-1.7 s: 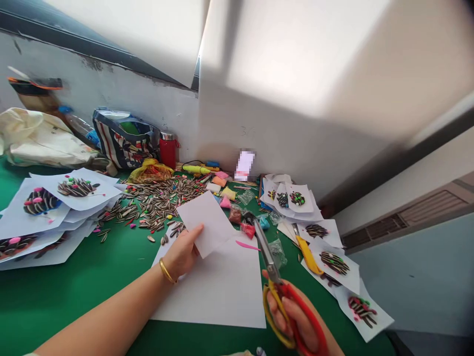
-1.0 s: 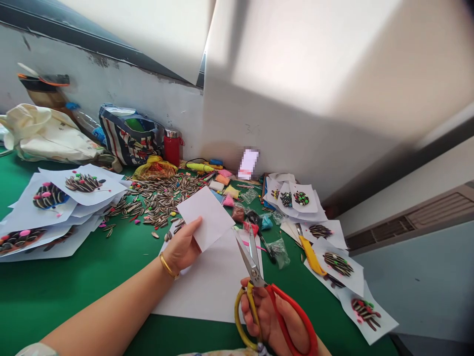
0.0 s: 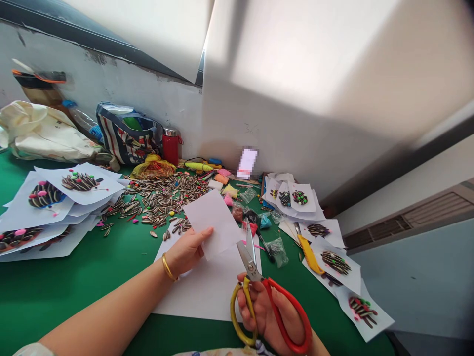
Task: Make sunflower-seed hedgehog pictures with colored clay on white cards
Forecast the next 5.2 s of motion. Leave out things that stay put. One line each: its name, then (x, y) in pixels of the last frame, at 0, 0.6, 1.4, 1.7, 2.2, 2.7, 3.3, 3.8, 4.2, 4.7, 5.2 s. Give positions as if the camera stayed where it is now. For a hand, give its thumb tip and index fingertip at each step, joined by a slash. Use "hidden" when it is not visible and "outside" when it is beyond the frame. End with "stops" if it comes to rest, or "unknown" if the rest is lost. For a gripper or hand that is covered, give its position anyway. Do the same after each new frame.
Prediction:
small white paper card: (213, 223) (211, 224) (218, 233) (217, 233) (221, 238) (221, 237) (224, 244) (226, 251) (222, 243) (221, 247) (225, 268)
scissors with red and yellow handles: (257, 279) (256, 275) (253, 270) (253, 268) (252, 264) (253, 264) (255, 262) (260, 259) (295, 260) (296, 263) (297, 266)
left hand: (214, 228)/(217, 220) (216, 230)/(220, 227) (221, 238)/(225, 231) (220, 236)/(223, 230) (224, 242)/(227, 236) (223, 241)/(226, 234) (227, 248)/(230, 246) (229, 253)/(232, 249) (226, 244)/(227, 243) (226, 245)/(228, 237) (232, 261)/(235, 250)
right hand: (273, 286)/(244, 279) (272, 276)/(244, 278) (272, 268)/(239, 271) (271, 268)/(242, 270) (274, 264)/(240, 270) (272, 264)/(250, 274) (269, 262)/(250, 270) (272, 259)/(256, 278) (293, 268)/(296, 256) (295, 264)/(298, 265) (247, 259)/(243, 248)

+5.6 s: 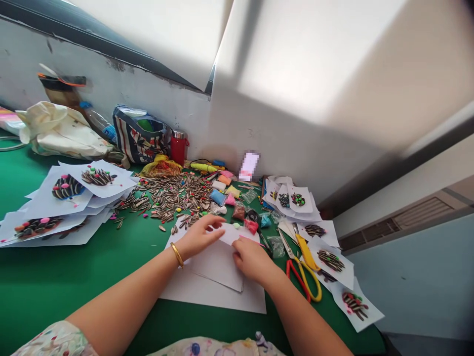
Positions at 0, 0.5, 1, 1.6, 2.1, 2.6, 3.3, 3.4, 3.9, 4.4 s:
black pen: (266, 243) (262, 232) (254, 233) (254, 233) (234, 263) (227, 263) (229, 262) (229, 261) (230, 259) (228, 264)
left hand: (220, 230)/(224, 223) (218, 244)/(222, 242) (216, 240)/(213, 240) (208, 232)/(211, 233) (202, 243)/(204, 241) stops
right hand: (238, 255)/(235, 254) (266, 237)/(265, 232) (261, 232)/(256, 223) (250, 229)/(245, 230) (220, 263)/(216, 260) (216, 263)/(212, 263) (218, 261)/(214, 262) (219, 259)/(215, 260) (220, 257)/(217, 257) (216, 263)/(212, 263)

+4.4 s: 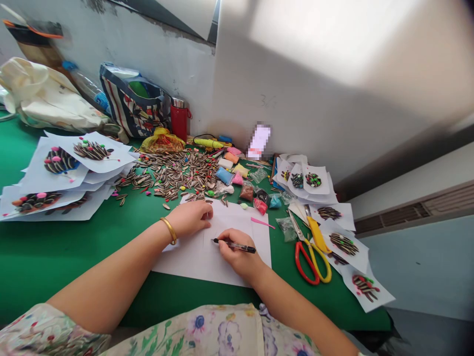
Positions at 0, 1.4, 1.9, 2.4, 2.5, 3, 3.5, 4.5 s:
black pen: (235, 245) (239, 239) (241, 238) (242, 240) (242, 240) (242, 239) (238, 238) (257, 235)
right hand: (222, 243)/(217, 242) (227, 235)/(223, 234) (229, 234)/(225, 233) (230, 236)/(226, 237) (230, 236)/(227, 238) (230, 234)/(226, 235) (227, 234)/(221, 234) (247, 230)/(245, 235)

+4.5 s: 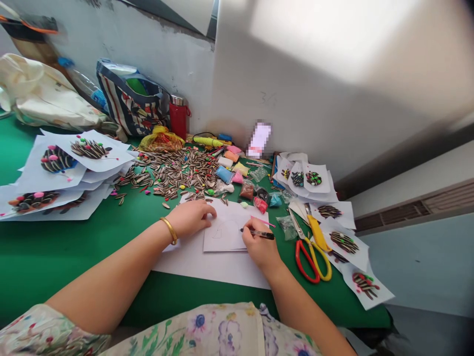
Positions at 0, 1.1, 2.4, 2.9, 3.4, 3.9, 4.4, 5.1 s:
black pen: (257, 233) (259, 235) (242, 240) (242, 239) (243, 237) (243, 242) (239, 243) (252, 237)
right hand: (247, 229)/(245, 234) (247, 231)/(245, 236) (229, 236)/(225, 235) (229, 236)/(225, 236) (230, 233)/(226, 230) (229, 238)/(225, 238) (226, 241)/(221, 241) (238, 233)/(235, 234)

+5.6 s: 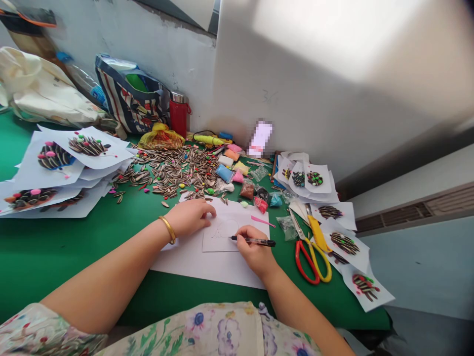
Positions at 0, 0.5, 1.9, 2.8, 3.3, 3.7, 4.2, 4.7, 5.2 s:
black pen: (253, 240) (250, 241) (252, 240) (258, 237) (258, 237) (258, 236) (264, 232) (266, 233) (240, 233)
right hand: (239, 237)/(236, 239) (238, 237)/(235, 239) (239, 236)/(237, 240) (244, 234)/(242, 237) (245, 234)/(244, 238) (246, 232)/(244, 237) (251, 229)/(248, 233) (252, 228)/(248, 231) (229, 229)/(224, 230)

